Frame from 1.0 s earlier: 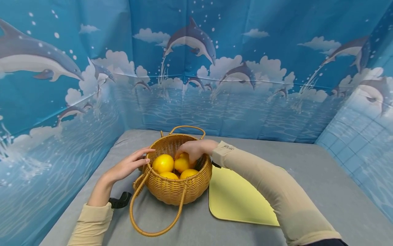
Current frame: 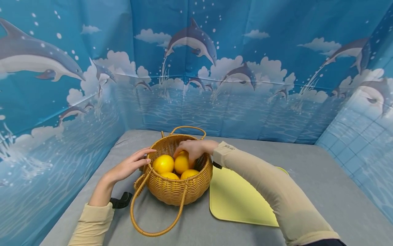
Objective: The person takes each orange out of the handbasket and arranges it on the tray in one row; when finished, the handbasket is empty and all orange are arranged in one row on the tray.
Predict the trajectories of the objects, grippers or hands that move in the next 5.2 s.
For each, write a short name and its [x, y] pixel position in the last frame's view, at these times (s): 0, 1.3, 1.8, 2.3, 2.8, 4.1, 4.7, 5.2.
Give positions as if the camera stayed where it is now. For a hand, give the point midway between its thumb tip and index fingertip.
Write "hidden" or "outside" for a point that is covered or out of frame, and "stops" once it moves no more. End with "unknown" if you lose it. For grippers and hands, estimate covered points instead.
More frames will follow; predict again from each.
yellow orange: [182, 163] [181, 162] [182, 159] [191, 148] [215, 137] [225, 161] [225, 165] [224, 167]
right hand: [188, 162] [186, 164] [186, 160] [197, 145] [225, 135] [234, 159] [234, 164] [235, 165]

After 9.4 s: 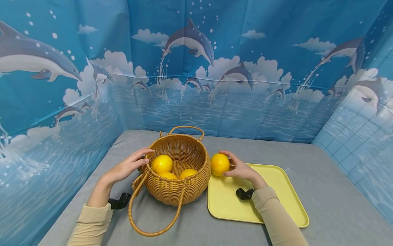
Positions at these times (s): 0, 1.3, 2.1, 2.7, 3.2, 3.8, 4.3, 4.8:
right hand: [227, 162] [226, 164] [228, 162] [226, 145] [200, 154] [193, 165] [190, 168] [189, 166]

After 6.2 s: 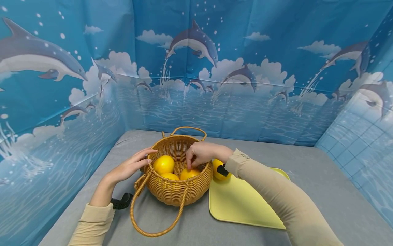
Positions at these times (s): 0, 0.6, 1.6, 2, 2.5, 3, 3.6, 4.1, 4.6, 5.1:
yellow orange: [190, 174] [189, 175] [190, 175] [188, 174] [188, 172] [185, 170] [184, 170] [183, 169] [182, 166] [188, 151]
right hand: [196, 168] [195, 167] [197, 173] [197, 169] [194, 165] [190, 167] [189, 169] [189, 171] [188, 165] [196, 152]

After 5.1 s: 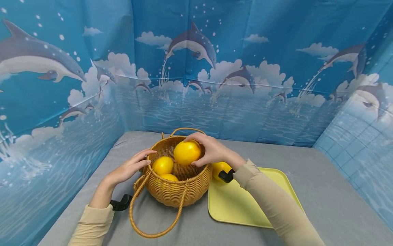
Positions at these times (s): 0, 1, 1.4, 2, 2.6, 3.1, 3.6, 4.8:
yellow orange: [187, 152] [231, 150] [240, 152] [245, 157] [247, 163] [245, 166] [244, 167] [242, 168]
right hand: [195, 153] [237, 149] [247, 152] [248, 154] [250, 158] [250, 164] [249, 166] [247, 168]

